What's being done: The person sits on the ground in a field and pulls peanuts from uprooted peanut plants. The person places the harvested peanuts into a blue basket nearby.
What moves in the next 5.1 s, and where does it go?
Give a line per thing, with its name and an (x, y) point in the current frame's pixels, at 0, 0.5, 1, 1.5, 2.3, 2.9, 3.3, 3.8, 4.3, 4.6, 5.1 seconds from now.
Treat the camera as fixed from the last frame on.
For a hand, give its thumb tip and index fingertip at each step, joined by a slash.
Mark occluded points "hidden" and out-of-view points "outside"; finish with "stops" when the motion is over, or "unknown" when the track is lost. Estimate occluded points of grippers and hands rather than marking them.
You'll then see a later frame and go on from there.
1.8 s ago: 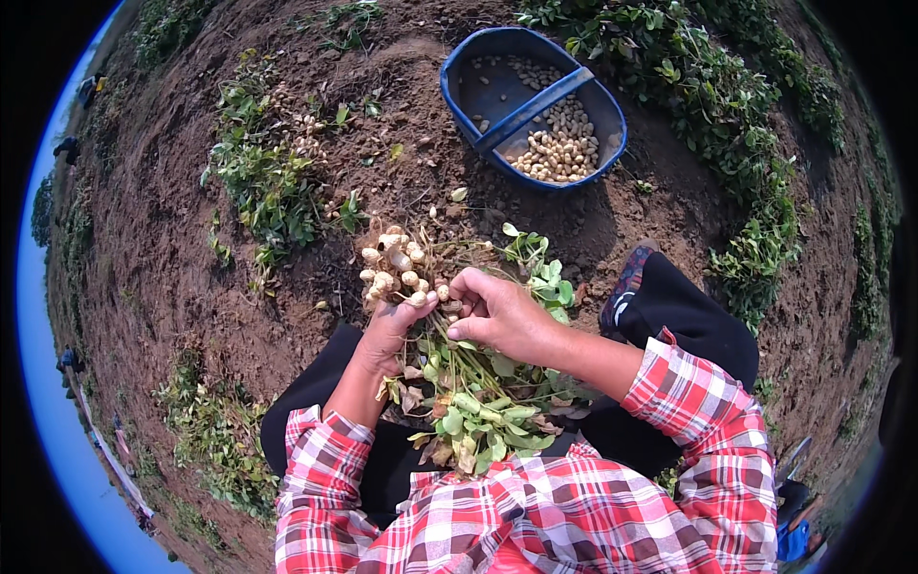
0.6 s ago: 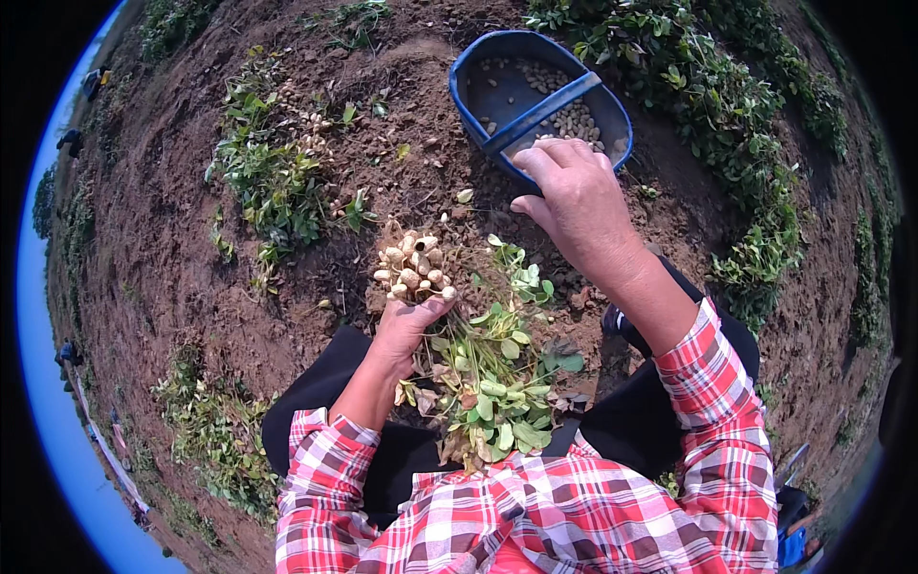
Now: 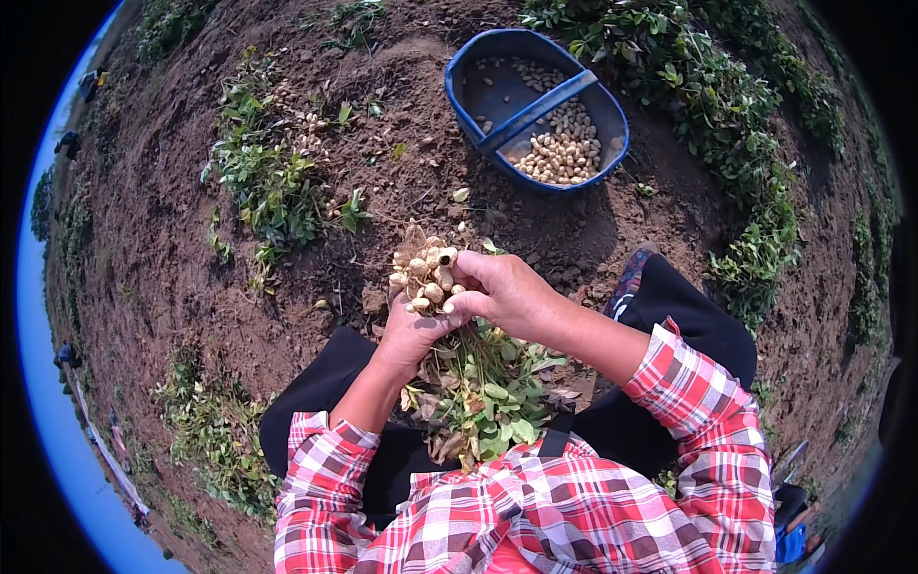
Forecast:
leafy uprooted peanut plant: (456, 342) (458, 344) (446, 339) (456, 346) (456, 342) (456, 348) (460, 347) stops
left hand: (466, 311)/(458, 281) (453, 307)/(457, 293) (422, 289)/(439, 293) (450, 301)/(448, 283) (452, 302)/(448, 280) (453, 306)/(452, 285) (460, 326)/(460, 297) (461, 327)/(462, 299) (450, 330)/(453, 301) (462, 338)/(467, 307) (453, 339)/(458, 311)
right hand: (452, 302)/(461, 285) (459, 286)/(454, 291) (467, 309)/(451, 319) (460, 300)/(467, 281) (518, 191)/(518, 147) (465, 346)/(471, 327) (473, 308)/(473, 287) (474, 317)/(485, 300) (487, 277)/(482, 279) (464, 308)/(470, 296) (497, 255)/(493, 224)

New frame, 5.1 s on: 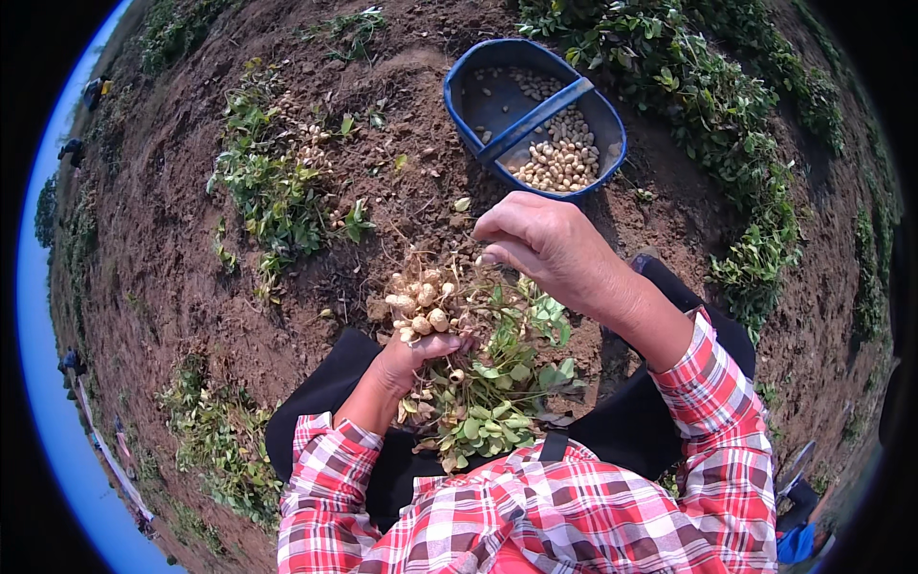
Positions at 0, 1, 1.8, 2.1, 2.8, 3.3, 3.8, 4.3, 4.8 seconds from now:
leafy uprooted peanut plant: (462, 359) (466, 366) (459, 362) (460, 362) (453, 346) (455, 348) (443, 340) (454, 354) (456, 349)
left hand: (454, 344)/(459, 317) (476, 353)/(478, 315) (466, 345)/(468, 314) (459, 337)/(462, 311) (449, 309)/(447, 299) (469, 311)/(463, 289) (455, 306)/(448, 289) (471, 317)/(462, 291) (474, 320)/(463, 294)
right hand: (494, 261)/(490, 232) (459, 304)/(465, 285) (458, 297)/(467, 289) (481, 245)/(464, 238) (517, 278)/(514, 254) (453, 307)/(464, 291) (467, 398)/(479, 390) (455, 326)/(478, 310) (481, 268)/(480, 251)

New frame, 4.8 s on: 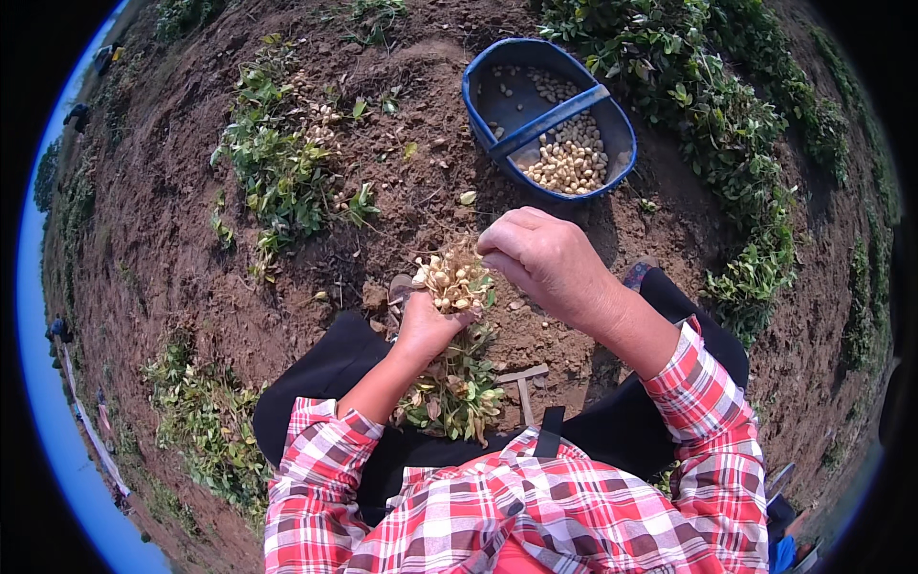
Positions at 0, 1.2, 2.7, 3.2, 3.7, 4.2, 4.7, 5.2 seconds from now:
leafy uprooted peanut plant: (456, 342) (427, 315) (442, 309) (436, 311) (436, 315) (424, 320) (218, 259) hidden
left hand: (476, 314)/(466, 288) (472, 317)/(459, 307) (473, 347)/(488, 321) (501, 364)/(501, 304) (503, 359)/(503, 327) (523, 369)/(511, 342) (282, 280)/(269, 247) (219, 321)/(192, 299)
right hand: (494, 262)/(495, 246) (469, 304)/(473, 287) (491, 263)/(484, 244) (491, 326)/(478, 296) (487, 317)/(494, 303) (504, 275)/(527, 277) (558, 182)/(557, 154) (523, 231)/(519, 206)

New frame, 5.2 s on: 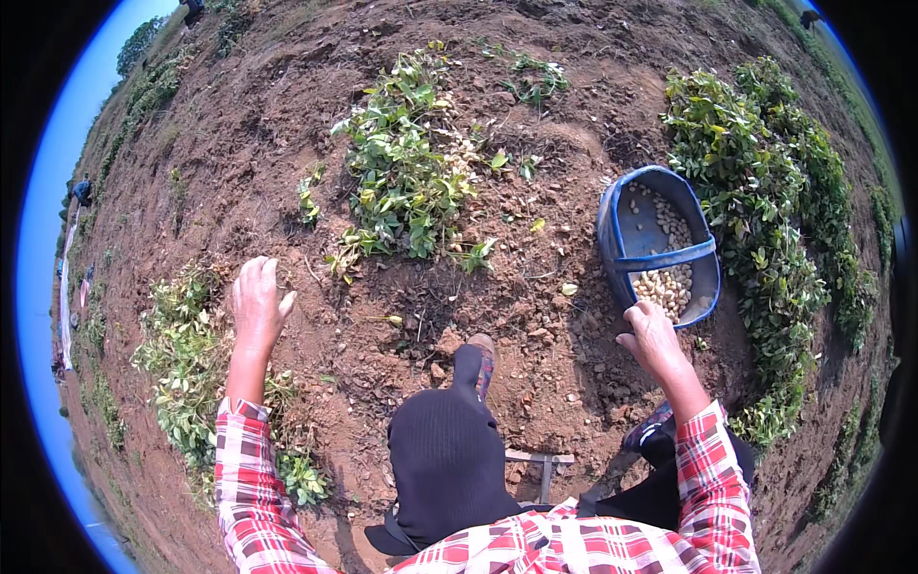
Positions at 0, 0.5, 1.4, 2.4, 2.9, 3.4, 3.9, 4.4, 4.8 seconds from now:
uprooted peanut plant with dense pods: (416, 194) (416, 194) (439, 245) (557, 373) (557, 370) (557, 385) (541, 376) (550, 383) (552, 385)
left hand: (289, 297)/(270, 259) (443, 201)/(462, 147) (429, 261)/(444, 237) (590, 395)/(579, 380) (594, 378)/(589, 360) (583, 401)/(581, 368) (562, 382)/(565, 364) (571, 395)/(572, 366) (578, 407)/(577, 376)
right hand: (624, 341)/(631, 320) (627, 367)/(630, 341) (601, 361)/(607, 348) (565, 420)/(575, 406) (567, 421)/(577, 410) (586, 400)/(604, 372) (572, 432)/(573, 417) (618, 401)/(627, 386) (585, 419)/(602, 412)

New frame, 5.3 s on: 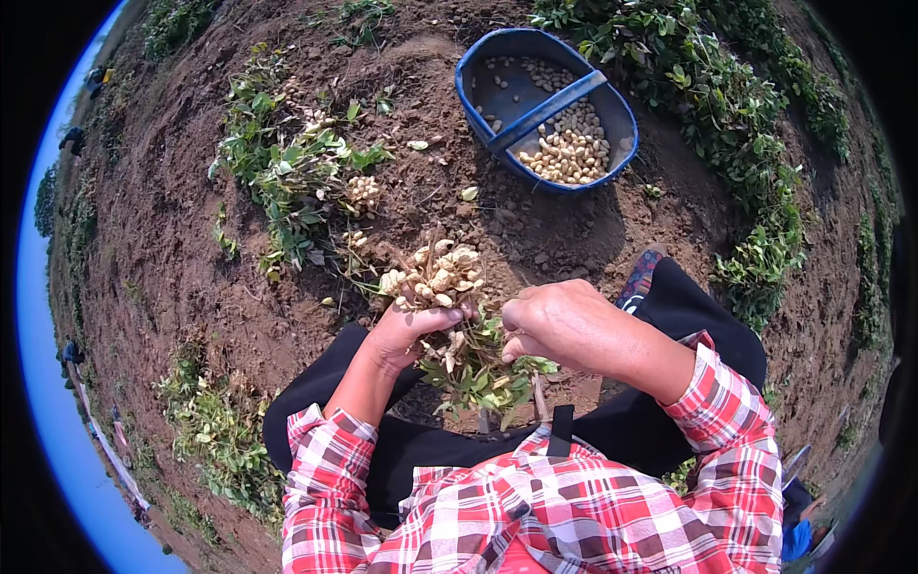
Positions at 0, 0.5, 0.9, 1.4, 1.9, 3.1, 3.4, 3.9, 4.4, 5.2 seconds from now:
uprooted peanut plant with dense pods: (453, 316) (464, 336) (453, 332) (463, 341) (460, 343) (450, 330) (462, 327) (466, 324) (473, 328) (472, 331)
left hand: (456, 318)/(464, 291) (471, 351)/(489, 317) (451, 355)/(461, 305) (463, 355)/(474, 310) (472, 366)/(482, 312) (460, 345)/(463, 299) (478, 361)/(483, 309) (494, 353)/(490, 307) (497, 354)/(498, 313) (495, 344)/(492, 303)
right hand: (516, 349)/(532, 329) (479, 265)/(485, 279) (522, 346)/(540, 319) (486, 314)/(499, 306) (470, 316)/(481, 293) (477, 292)/(476, 291) (479, 271)/(483, 294) (472, 273)/(488, 296) (463, 260)/(483, 286) (550, 124)/(577, 127)

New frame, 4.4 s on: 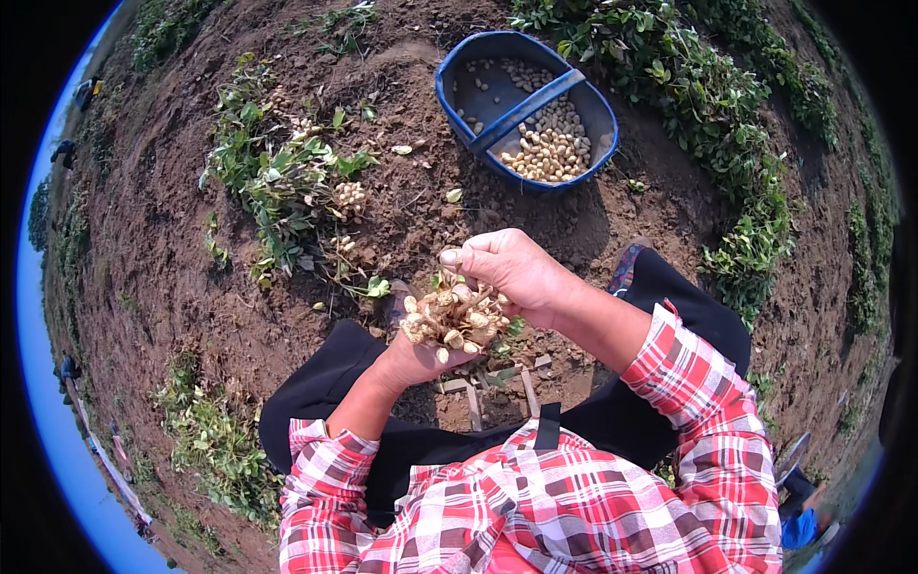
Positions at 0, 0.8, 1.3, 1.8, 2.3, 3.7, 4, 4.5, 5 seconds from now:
uprooted peanut plant with dense pods: (459, 324) (457, 326) (453, 314) (451, 307) (460, 305) (456, 301) (435, 292) (443, 300) (446, 305)
left hand: (483, 349)/(482, 308) (480, 339)/(476, 299) (473, 315)/(472, 279) (468, 300)/(467, 271) (473, 300)/(474, 274) (480, 293)/(473, 270) (458, 289)/(456, 274) (464, 284)/(462, 271) (475, 298)/(466, 276)
right hand: (445, 257)/(466, 283) (528, 124)/(555, 126) (448, 260)/(473, 270) (479, 260)/(466, 235) (505, 204)/(512, 188) (476, 291)/(491, 268) (458, 328)/(475, 319) (455, 307)/(459, 291) (465, 305)/(479, 283)

